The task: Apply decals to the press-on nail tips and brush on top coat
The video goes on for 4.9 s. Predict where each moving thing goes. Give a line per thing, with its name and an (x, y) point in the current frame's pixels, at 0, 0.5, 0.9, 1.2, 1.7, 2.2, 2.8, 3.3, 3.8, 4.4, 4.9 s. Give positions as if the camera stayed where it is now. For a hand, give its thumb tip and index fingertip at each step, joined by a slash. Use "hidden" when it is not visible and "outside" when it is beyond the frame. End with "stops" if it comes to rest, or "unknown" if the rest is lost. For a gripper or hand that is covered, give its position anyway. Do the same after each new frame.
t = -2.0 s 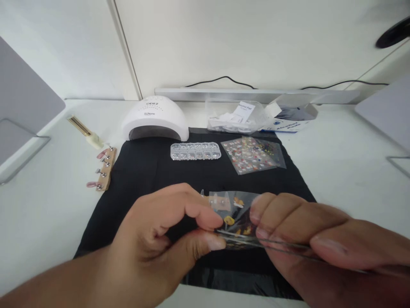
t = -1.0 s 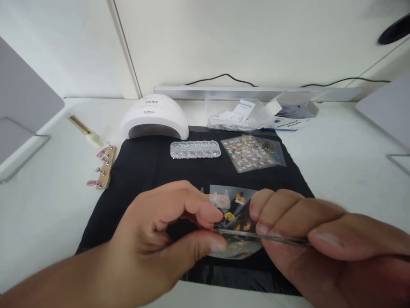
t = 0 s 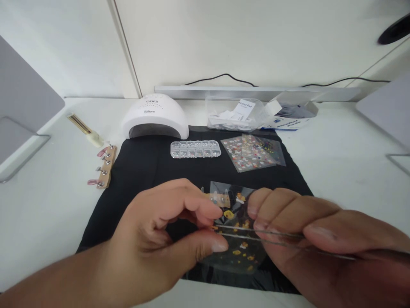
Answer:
metal tweezers: (311, 243) (306, 244) (305, 245) (308, 241) (304, 241) (303, 241) (304, 250) (305, 242) (299, 241) (299, 244) (303, 243)
clear sheet of yellow decals: (232, 233) (231, 233) (227, 234) (226, 236) (226, 228) (226, 227) (224, 236) (224, 230) stops
left hand: (227, 234)/(223, 225) (226, 239)/(224, 228) (201, 228)/(234, 211) (201, 222)/(234, 212) (206, 223)/(237, 211) (208, 219)/(238, 208) (203, 212)/(234, 208) (206, 213)/(232, 208) (204, 215)/(234, 211) (202, 208)/(231, 204) (206, 212)/(232, 215)

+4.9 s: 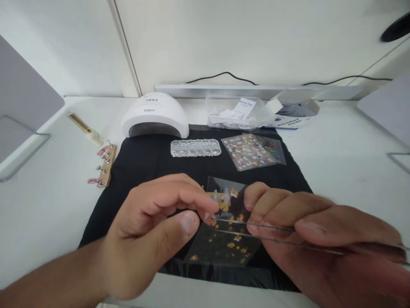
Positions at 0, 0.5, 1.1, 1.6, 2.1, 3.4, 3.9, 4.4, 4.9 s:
metal tweezers: (304, 239) (302, 239) (305, 235) (328, 226) hidden hidden hidden hidden hidden
clear sheet of yellow decals: (224, 228) (226, 231) (225, 231) (231, 199) (226, 218) (233, 226) (237, 241) (240, 236) (239, 231)
left hand: (206, 209)/(233, 212) (204, 205)/(231, 208) (206, 208)/(233, 211) (209, 221)/(211, 162) (202, 207)/(209, 180) (205, 224)/(227, 222) (211, 235)/(243, 223) (209, 226)/(252, 221) (205, 229)/(232, 230)

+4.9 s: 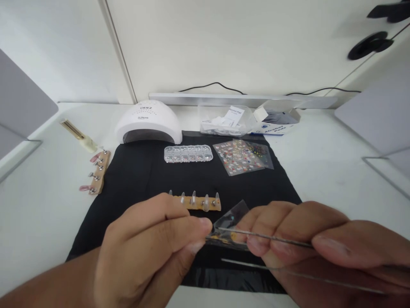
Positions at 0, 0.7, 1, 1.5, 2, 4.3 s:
metal tweezers: (314, 260) (298, 249) (291, 240) (289, 235) (290, 239) (282, 271)
clear sheet of yellow decals: (222, 234) (214, 246) (212, 252) (207, 256) (205, 259) (218, 206)
left hand: (193, 233)/(217, 233) (195, 227)/(222, 229) (192, 227)/(218, 229) (196, 221)/(216, 236) (197, 221)/(217, 239) (174, 198)/(182, 183)

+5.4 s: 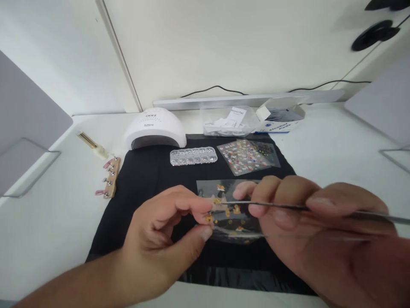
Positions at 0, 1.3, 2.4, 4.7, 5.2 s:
metal tweezers: (307, 222) (322, 199) hidden (296, 260) (298, 261)
clear sheet of yellow decals: (231, 211) (234, 218) (209, 186) (202, 184) (205, 186)
left hand: (205, 227)/(221, 211) (208, 207)/(196, 201) (206, 222)/(209, 200) (195, 218)/(215, 205) (196, 218)/(211, 209)

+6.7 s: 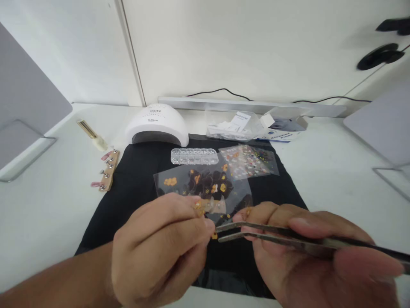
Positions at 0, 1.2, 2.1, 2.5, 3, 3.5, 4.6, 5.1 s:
metal tweezers: (307, 241) (307, 244) (304, 244) (305, 245) (317, 230) hidden (305, 228) (308, 228)
clear sheet of yellow decals: (205, 193) (207, 193) (207, 192) (206, 190) (201, 183) (162, 142) (164, 155) (164, 155)
small yellow decal: (214, 235) (216, 234) (215, 231) (216, 232) (224, 226) hidden (213, 216) (211, 217)
left hand: (189, 219)/(209, 227) (192, 225)/(208, 224) (195, 221)/(213, 219) (196, 221)/(214, 217) (200, 217)/(222, 204) (167, 168)/(175, 161) (215, 223)/(204, 219) (213, 219)/(201, 225)

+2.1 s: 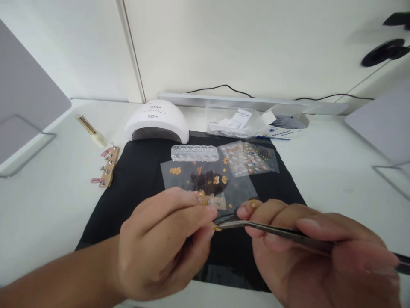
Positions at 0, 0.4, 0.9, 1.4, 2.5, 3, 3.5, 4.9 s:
metal tweezers: (307, 241) (309, 242) (320, 227) hidden (308, 225) (311, 225) (312, 224) (328, 196)
clear sheet of yellow decals: (208, 189) (207, 187) (202, 180) (162, 139) (164, 152) stops
small yellow decal: (217, 228) (218, 228) (226, 223) hidden (214, 212) (213, 213) (207, 215) hidden
left hand: (196, 218)/(214, 216) (197, 218)/(216, 214) (201, 213)/(223, 201) (167, 165)/(176, 158) (216, 219)/(205, 216) (214, 216)/(202, 222) (197, 215)/(195, 223) (179, 208)/(193, 187)

